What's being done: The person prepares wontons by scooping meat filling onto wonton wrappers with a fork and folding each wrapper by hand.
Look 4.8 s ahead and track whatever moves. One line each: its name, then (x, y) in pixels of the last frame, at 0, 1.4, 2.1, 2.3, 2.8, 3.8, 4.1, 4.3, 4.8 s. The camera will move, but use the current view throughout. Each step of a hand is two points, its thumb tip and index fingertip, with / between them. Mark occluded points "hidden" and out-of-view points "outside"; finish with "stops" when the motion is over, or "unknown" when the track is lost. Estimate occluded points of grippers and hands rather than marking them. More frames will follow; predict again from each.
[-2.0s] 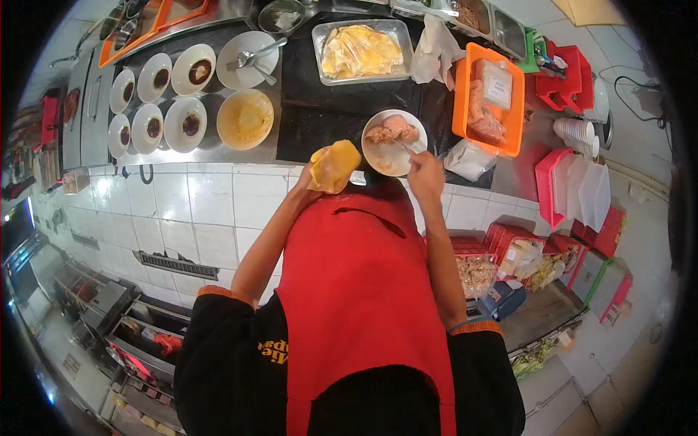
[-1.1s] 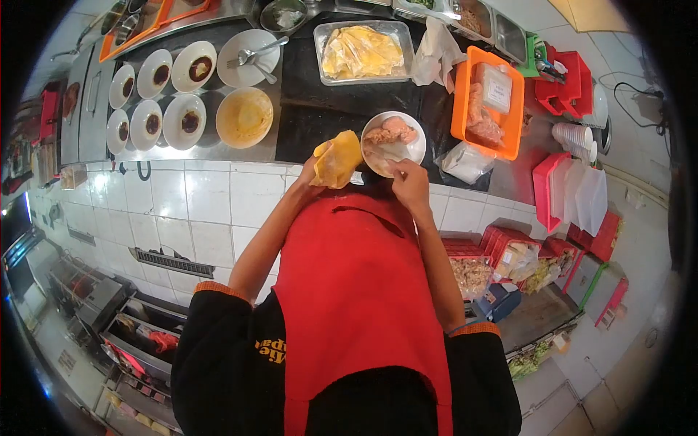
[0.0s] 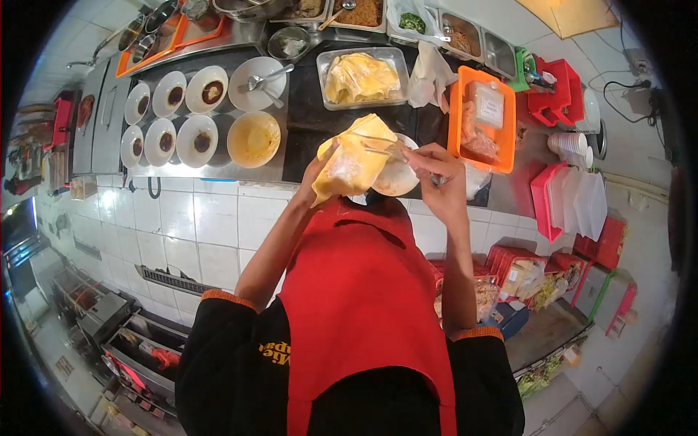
metal fork: (393, 154) (389, 174) (399, 168) (386, 177) (388, 162) (405, 154) (395, 138) (354, 164) (397, 172)
stack of yellow wonton wrappers: (353, 157) (339, 181) (339, 180) (339, 180) (349, 170) (344, 152) (368, 168) (358, 153) (330, 181)
left hand: (333, 142)/(351, 143) (328, 165)/(344, 168) (328, 164)/(345, 168) (326, 163)/(344, 167) (327, 155)/(354, 156) (318, 138)/(347, 133) (352, 146)/(366, 148) (342, 143)/(362, 146) (318, 165)/(334, 165)
right hand: (416, 166)/(405, 151) (398, 179)/(395, 176) (403, 178)/(400, 174) (395, 184)/(390, 178) (402, 169)/(395, 160) (422, 168)/(416, 157) (394, 167)/(402, 156) (361, 181)/(371, 170) (402, 177)/(398, 171)

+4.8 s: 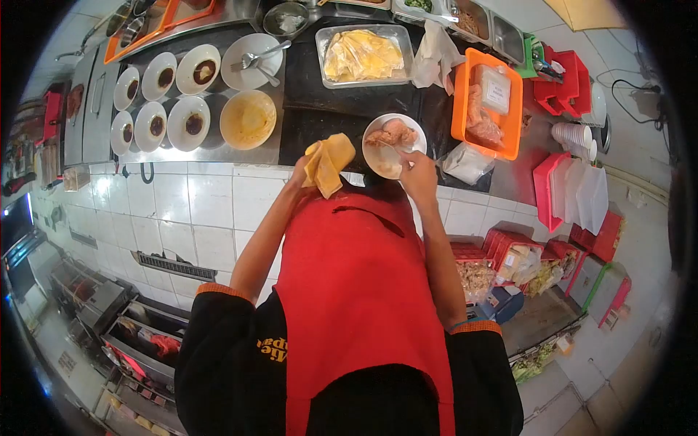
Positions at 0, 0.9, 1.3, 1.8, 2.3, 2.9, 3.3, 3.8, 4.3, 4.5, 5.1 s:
metal fork: (399, 155) (388, 155) (385, 159) (390, 154) (386, 143) (400, 136) (395, 139) (360, 145) (401, 161) (394, 159) (386, 162)
stack of yellow wonton wrappers: (328, 162) (339, 162) (338, 160) (338, 160) (346, 157) (349, 147) (339, 141) (356, 142) (327, 161) (339, 167) (338, 165)
left hand: (316, 145)/(332, 145) (331, 143)/(348, 144) (329, 141)/(349, 144) (329, 140)/(346, 145) (330, 134)/(353, 136) (331, 128)/(353, 132) (310, 132)/(338, 128) (337, 126)/(358, 129) (314, 142)/(334, 145) (328, 147)/(346, 152) (330, 147)/(347, 151)
right hand: (405, 160)/(401, 153) (398, 163)/(393, 157) (399, 166)/(391, 158) (397, 162)/(393, 159) (398, 157)/(392, 143) (419, 149)/(404, 133) (416, 150)/(403, 137) (370, 157)/(378, 140) (409, 166)/(405, 156) (399, 164)/(396, 159) (396, 168)/(392, 166)

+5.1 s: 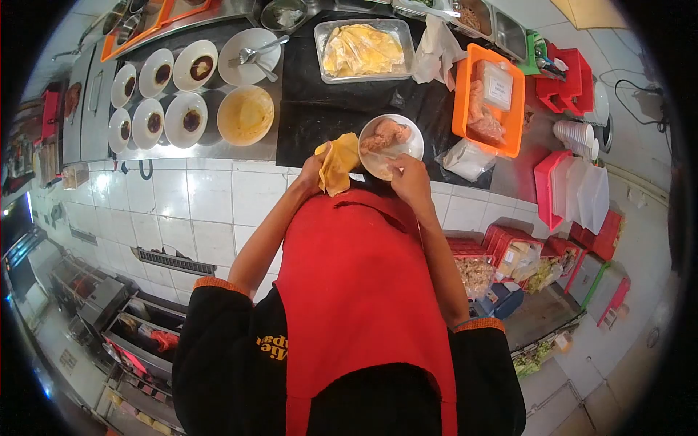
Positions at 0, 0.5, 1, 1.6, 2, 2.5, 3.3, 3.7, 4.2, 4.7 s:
metal fork: (385, 158) (384, 156) (398, 155) (411, 147) (397, 138) (396, 122) (388, 155) (382, 158) (386, 159) (392, 156)
stack of yellow wonton wrappers: (337, 161) (336, 160) (332, 154) (342, 135) (351, 142) (367, 156) (336, 166) (337, 164) (337, 163) (333, 157)
left hand: (328, 143)/(346, 147) (327, 141)/(346, 146) (319, 136)/(341, 141) (317, 119)/(340, 120) (325, 124)/(351, 126) (345, 130)/(369, 131) (326, 148)/(345, 152) (327, 144)/(346, 153) (329, 144)/(347, 151) (322, 140)/(342, 146)
right hand: (396, 165)/(392, 162) (395, 162)/(390, 159) (410, 165)/(402, 156) (427, 154)/(418, 145) (422, 151)/(407, 137) (397, 150)/(403, 142) (400, 160)/(395, 154) (395, 163)/(390, 158) (397, 164)/(393, 158) (409, 168)/(397, 159)

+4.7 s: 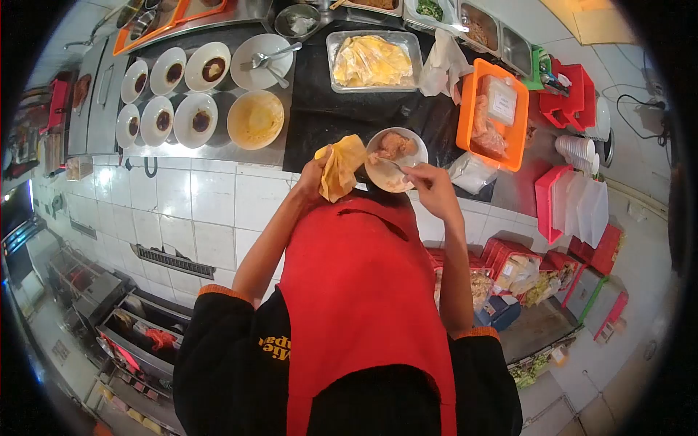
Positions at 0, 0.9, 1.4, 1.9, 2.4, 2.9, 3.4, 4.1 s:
metal fork: (398, 167) (414, 148) (430, 153) (352, 177) (398, 170) (392, 169) stops
stack of yellow wonton wrappers: (340, 165) (365, 154) (351, 134) (371, 143) (342, 177) (346, 176) (346, 174) (336, 168)
left hand: (329, 148)/(349, 155) (349, 136)/(366, 141) (323, 119)/(351, 115) (341, 134)/(359, 138) (333, 156)/(351, 164) (338, 155)/(355, 164) (339, 154)/(355, 162) (331, 148)/(342, 154)
right hand: (414, 179)/(403, 170) (436, 162)/(424, 150) (448, 164)/(440, 149) (375, 186)/(375, 172) (405, 179)/(399, 172) stops

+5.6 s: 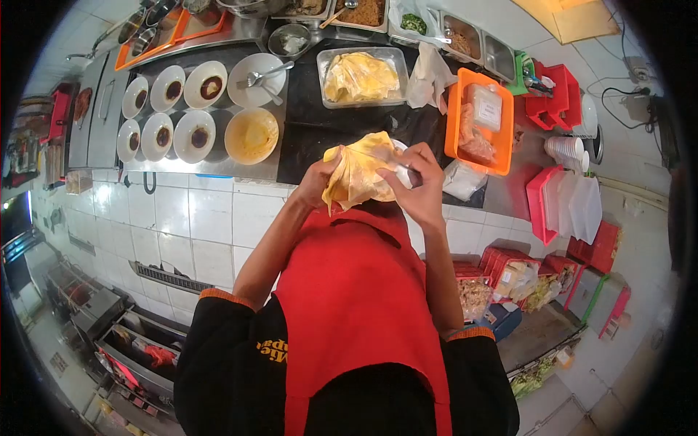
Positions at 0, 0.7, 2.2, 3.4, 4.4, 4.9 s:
metal fork: (393, 159) (403, 159) (393, 182) (380, 180) (381, 167) (391, 159)
stack of yellow wonton wrappers: (359, 169) (355, 171) (327, 194) (334, 194) (341, 180) (351, 167)
left hand: (338, 147)/(363, 153) (330, 147)/(356, 154) (312, 173)/(332, 177) (322, 175)/(342, 181) (319, 158)/(345, 163) (326, 148)/(350, 155)
right hand: (384, 173)/(394, 164) (429, 175)/(416, 162) (407, 192)/(399, 184) (390, 185)/(384, 179) (398, 175)/(390, 165) (420, 173)/(404, 163)

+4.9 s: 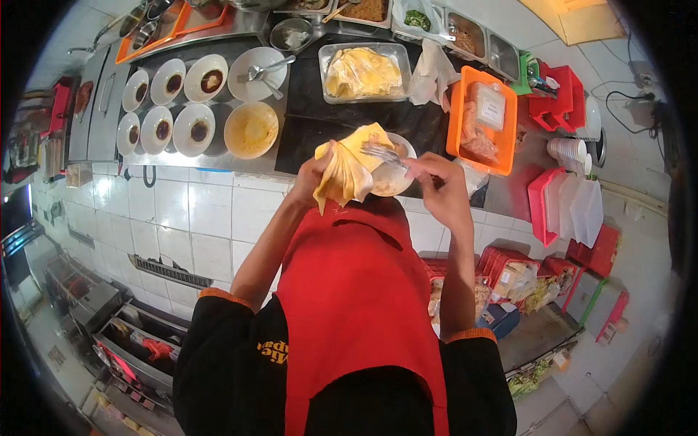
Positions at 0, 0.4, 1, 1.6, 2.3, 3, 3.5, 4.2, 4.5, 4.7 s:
metal fork: (392, 156) (413, 152) (400, 151) (360, 170) (355, 128) (338, 129) (429, 86) (341, 196) (334, 232) (341, 218)
stack of yellow wonton wrappers: (350, 163) (345, 160) (348, 157) (359, 155) (341, 134) (328, 101) (292, 134) (239, 186) (270, 259) (301, 278)
left hand: (326, 144)/(349, 151) (316, 139)/(341, 141) (314, 132)/(345, 134) (337, 139)/(363, 149) (314, 106)/(349, 111) (312, 102)/(333, 99) (272, 136)/(287, 126) (224, 196)/(235, 178) (260, 270)/(262, 256) (290, 286)/(295, 274)
right hand: (421, 171)/(405, 160) (444, 166)/(429, 160) (425, 161)/(411, 149) (371, 181)/(376, 164) (353, 149)/(360, 130) (348, 145)/(349, 128) (423, 104)/(425, 94) (351, 210)/(347, 201) (339, 239)/(341, 237) (345, 223)/(350, 220)

